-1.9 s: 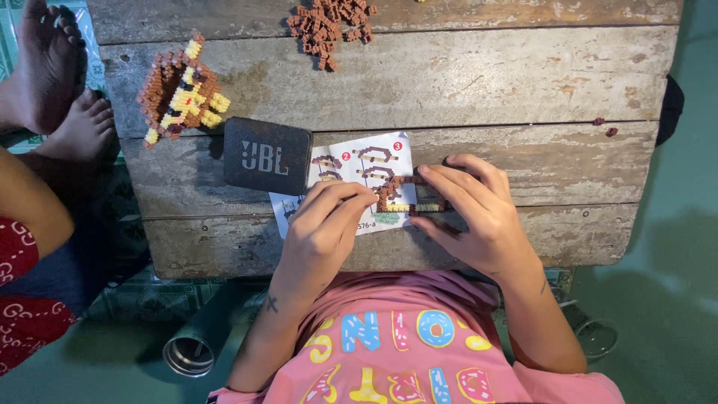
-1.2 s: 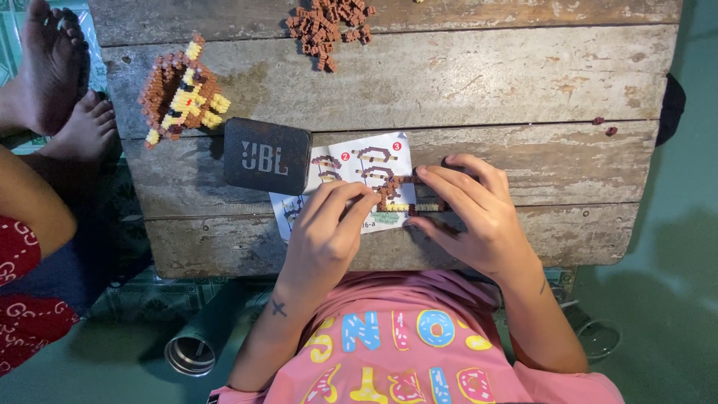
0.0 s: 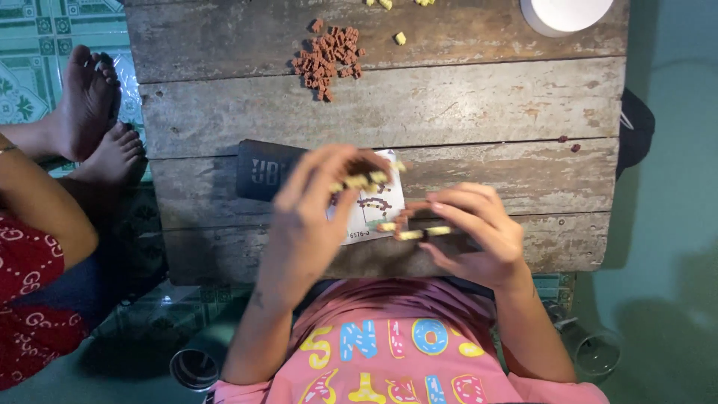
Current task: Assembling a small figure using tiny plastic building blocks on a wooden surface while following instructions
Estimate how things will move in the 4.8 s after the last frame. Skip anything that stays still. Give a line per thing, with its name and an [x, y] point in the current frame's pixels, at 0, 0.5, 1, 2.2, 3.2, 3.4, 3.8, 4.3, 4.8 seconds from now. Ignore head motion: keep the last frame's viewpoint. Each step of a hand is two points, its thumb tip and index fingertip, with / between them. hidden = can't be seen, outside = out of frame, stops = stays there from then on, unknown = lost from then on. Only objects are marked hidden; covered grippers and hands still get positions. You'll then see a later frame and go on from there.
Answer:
brown and yellow block figure: [359, 175] [388, 205] [394, 206] [392, 201] [407, 193] [408, 194] [408, 202] stops
brown and yellow block ring section: [420, 221] [399, 197] [395, 196] [392, 194] [413, 213] [414, 213] [411, 225] [413, 220] [408, 224]
left hand: [357, 189]/[356, 151] [379, 222]/[377, 161] [375, 216]/[383, 187] [356, 211]/[358, 173] [368, 216]/[376, 204] [372, 217]/[378, 204] [388, 227]/[385, 210] [394, 219]/[393, 209] [400, 227]/[396, 202]
right hand: [421, 235]/[432, 204] [403, 215]/[410, 189] [408, 213]/[410, 186] [425, 211]/[429, 180] [440, 213]/[448, 198] [441, 212]/[450, 198] [424, 231]/[434, 197] [414, 219]/[428, 200] [409, 223]/[420, 201]

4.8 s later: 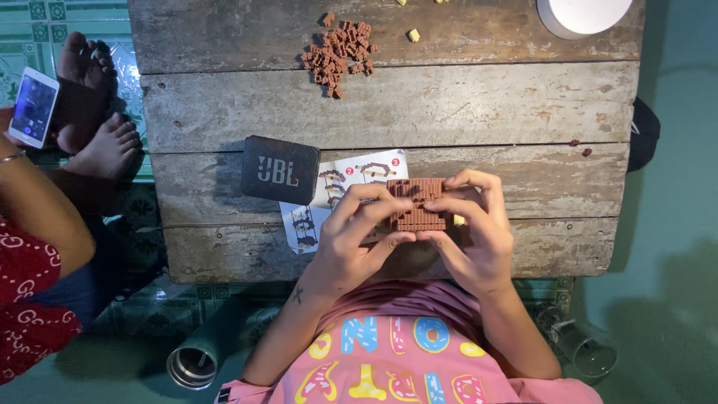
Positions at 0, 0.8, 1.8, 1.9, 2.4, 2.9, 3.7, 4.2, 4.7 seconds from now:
brown and yellow block figure: [417, 202] [411, 197] [406, 199] [405, 199] [410, 198] [406, 197] [407, 198] [413, 223] [410, 230]
brown and yellow block ring section: [418, 226] [411, 220] [404, 224] [403, 224] [408, 223] [405, 221] [406, 219] [412, 205] [410, 210]
left hand: [410, 228]/[408, 203] [409, 219]/[408, 200] [411, 225]/[401, 210] [412, 225]/[401, 209] [412, 227]/[411, 205] [406, 222]/[407, 205] [407, 233]/[402, 199] [407, 235]/[396, 186] [401, 240]/[394, 202]
right hand: [420, 225]/[431, 202] [421, 217]/[434, 206] [424, 219]/[430, 211] [425, 216]/[429, 211] [429, 218]/[436, 208] [425, 216]/[432, 209] [440, 219]/[450, 211] [432, 255]/[463, 201] [430, 255]/[445, 214]

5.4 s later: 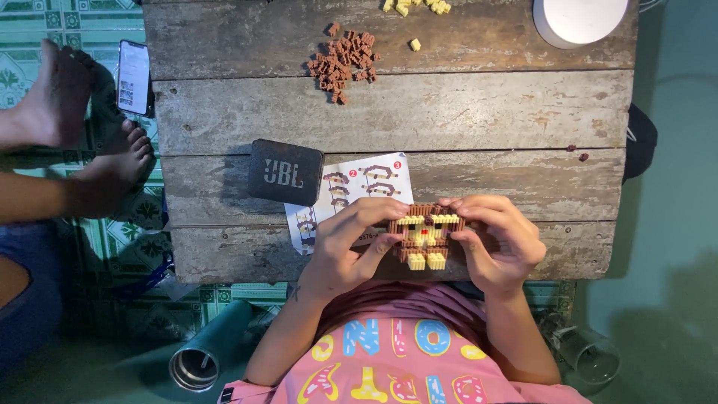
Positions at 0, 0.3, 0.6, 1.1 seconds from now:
brown and yellow block figure: [425, 236] [420, 233] [419, 233] [389, 203]
brown and yellow block ring section: [425, 213] [420, 212] [420, 213] [386, 187]
left hand: [403, 232]/[405, 214] [396, 225]/[399, 213] [394, 225]/[397, 210] [366, 214]/[362, 200]
right hand: [449, 229]/[458, 213] [445, 225]/[454, 213] [443, 234]/[456, 209] [438, 224]/[459, 191]

